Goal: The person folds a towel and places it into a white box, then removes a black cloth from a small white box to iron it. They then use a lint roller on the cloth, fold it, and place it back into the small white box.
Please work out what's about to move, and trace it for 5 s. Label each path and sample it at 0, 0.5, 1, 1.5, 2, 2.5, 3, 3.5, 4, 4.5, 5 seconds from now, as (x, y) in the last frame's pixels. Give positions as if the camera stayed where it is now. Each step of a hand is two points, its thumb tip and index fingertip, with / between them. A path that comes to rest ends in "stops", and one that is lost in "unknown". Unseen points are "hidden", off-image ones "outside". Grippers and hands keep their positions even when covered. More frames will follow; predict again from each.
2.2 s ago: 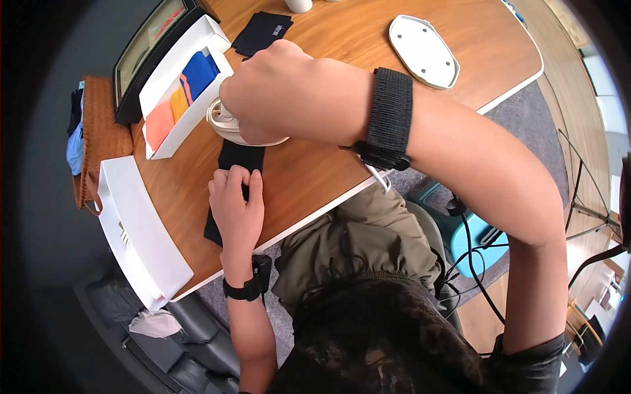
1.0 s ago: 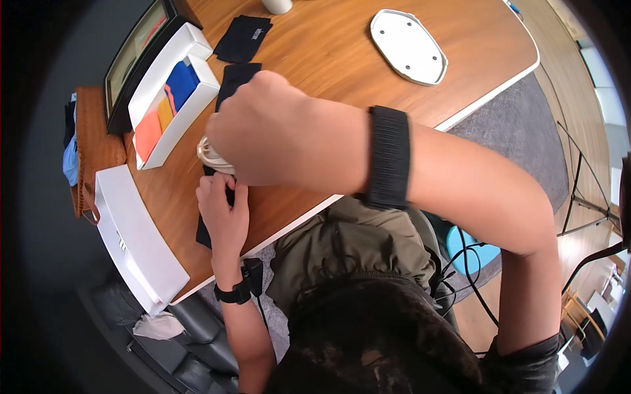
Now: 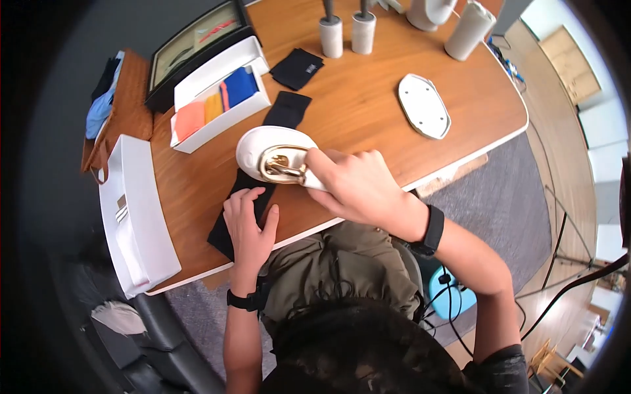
white and gold handheld iron: (276, 158) (326, 178) (388, 115) (431, 98) (431, 101) (430, 96) stops
long black sock: (254, 185) (254, 185) (254, 185) (257, 167) (261, 164) (264, 167) (268, 168) (271, 168) (274, 169) (279, 177) (283, 180)
left hand: (276, 208)/(263, 190) (280, 222)/(271, 196) (279, 225)/(273, 200) (289, 210)/(277, 179) (300, 210)/(282, 174) (299, 210)/(285, 176) unknown
right hand: (312, 184)/(321, 163) (353, 207)/(368, 186) (404, 133)/(419, 123) (451, 82)/(453, 81) (448, 78)/(452, 86) (446, 70)/(450, 78) (448, 76)/(451, 80) (448, 81)/(453, 73) (306, 182)/(288, 143) (297, 187)/(292, 154) (307, 163)/(297, 129)

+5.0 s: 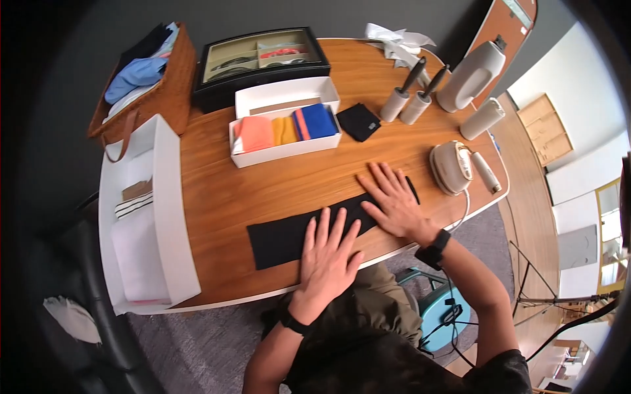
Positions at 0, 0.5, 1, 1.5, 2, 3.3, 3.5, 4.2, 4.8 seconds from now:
long black sock: (333, 217) (332, 220) (332, 220) (332, 220) (332, 220) (328, 229) (331, 227) (342, 233) (341, 228)
lint roller with gray handle: (395, 103) (395, 103) (395, 103) (394, 105) (406, 79) (345, 221) (350, 219) (399, 201) (406, 212)
left hand: (362, 252)/(357, 221) (362, 254)/(357, 223) (362, 256)/(356, 225) (361, 257)/(355, 227) (361, 258)/(355, 228) (353, 250)/(352, 238) (354, 250)/(354, 232) (347, 245)/(347, 226) (350, 245)/(347, 219)
right hand: (366, 205)/(362, 175) (381, 171)/(384, 156) (410, 51)/(431, 36) (405, 66)/(416, 64) (423, 47)/(431, 38) (376, 249)/(386, 252) (380, 248)/(394, 252) (423, 235)/(432, 245) (428, 243)/(436, 256)

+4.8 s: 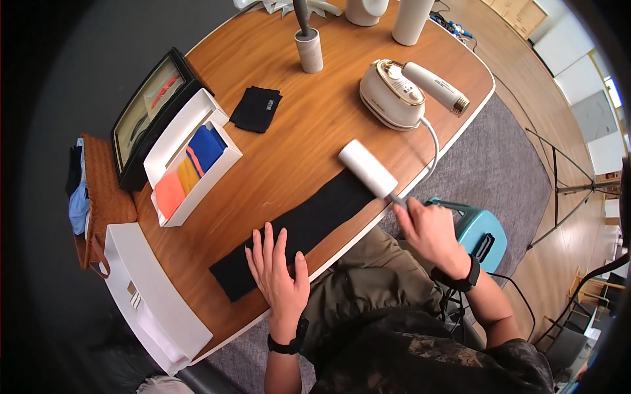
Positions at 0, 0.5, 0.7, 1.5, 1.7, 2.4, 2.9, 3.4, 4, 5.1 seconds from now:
long black sock: (301, 226) (298, 226) (299, 222) (291, 226) (301, 219) (302, 217) (296, 222) (297, 223) (299, 232) (323, 214)
lint roller with gray handle: (369, 169) (341, 202) (371, 166) (335, 200) (296, 253) (301, 256) (327, 203) (346, 178) (320, 206) (305, 236)
left hand: (298, 254)/(283, 230) (299, 255)/(283, 229) (298, 256)/(282, 231) (270, 270)/(242, 251) (279, 267)/(248, 248) (271, 269)/(249, 249) (275, 268)/(247, 252) (275, 271)/(248, 253) (269, 277)/(245, 257) (283, 265)/(254, 243)
right hand: (396, 211)/(415, 220) (376, 240)/(395, 244) (397, 213)/(414, 223) (368, 261)/(384, 262) (338, 291)/(355, 287) (345, 292)/(362, 285) (367, 258)/(383, 254) (378, 226)/(396, 229) (353, 249)/(374, 249) (346, 273)/(365, 271)

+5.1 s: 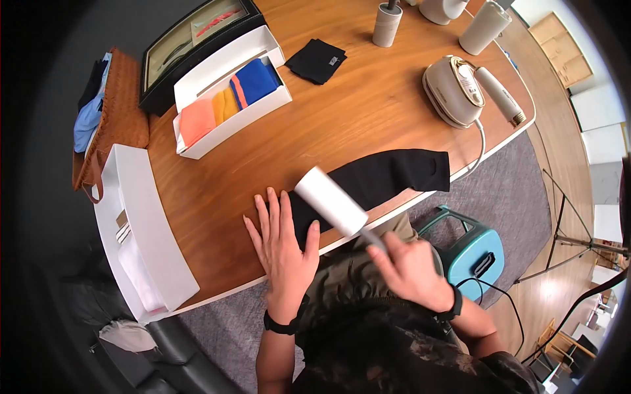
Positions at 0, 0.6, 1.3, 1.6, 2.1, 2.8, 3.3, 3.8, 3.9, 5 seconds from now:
long black sock: (357, 184) (340, 190) (331, 190) (327, 192) (298, 217) (328, 191) (343, 176) (321, 204) stops
lint roller with gray handle: (332, 202) (390, 163) (390, 163) (322, 220) (321, 218) (374, 162) (334, 191) (309, 227) (310, 226) (349, 215)
left hand: (307, 225)/(281, 194) (288, 236)/(272, 206) (274, 234)/(265, 212) (275, 235)/(270, 218) (284, 236)/(273, 221) stops
right hand: (375, 247)/(393, 251) (408, 218)/(421, 228) (405, 219)/(418, 231) (362, 259)/(381, 261) (366, 258)/(384, 260) (398, 223)/(411, 233) (370, 236)/(382, 237) (351, 270)/(370, 270) (352, 265)/(371, 266) (364, 241)/(377, 240)

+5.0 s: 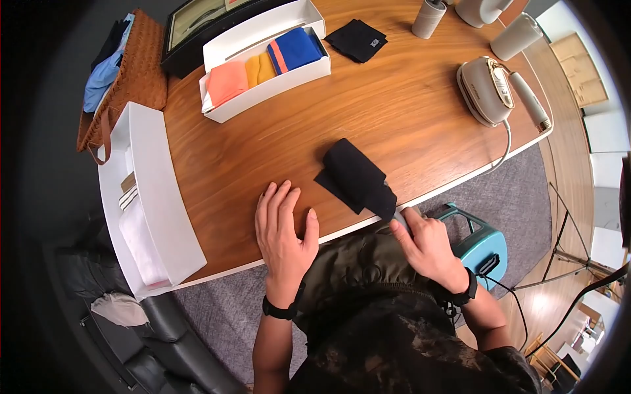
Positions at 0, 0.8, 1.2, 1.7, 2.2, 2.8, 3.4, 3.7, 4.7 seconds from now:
long black sock: (355, 177) (335, 200) (329, 201) (331, 196) (339, 198) (322, 200) (325, 197) (331, 195) (352, 178)
lint roller with gray handle: (380, 195) (360, 216) (356, 218) (357, 214) (369, 211) (345, 220) (347, 218) (354, 213) (405, 209)
right hand: (393, 222)/(404, 223) (376, 242)/(388, 239) (371, 243)/(384, 240) (371, 237)/(383, 235) (383, 231)/(390, 227) (353, 246)/(370, 245) (359, 240)/(376, 246) (366, 235)/(384, 245) (398, 214)/(413, 230)

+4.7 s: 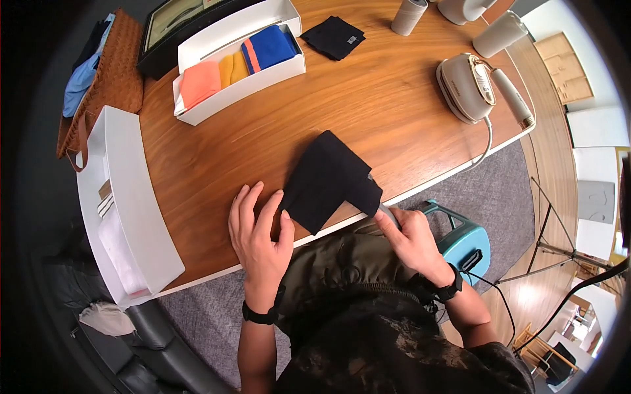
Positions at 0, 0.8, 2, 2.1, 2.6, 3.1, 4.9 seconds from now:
long black sock: (327, 179) (328, 180) (315, 199) (323, 190) (314, 204) (314, 201) (317, 198)
lint roller with gray handle: (383, 209) (386, 207) (364, 227) (372, 218) (359, 232) (362, 229) (364, 228)
right hand: (376, 215)/(391, 230) (381, 213)/(399, 228) (361, 237)/(379, 236) (367, 229)/(385, 231) (358, 244)/(378, 245) (358, 239)/(377, 241) (360, 236)/(371, 234)

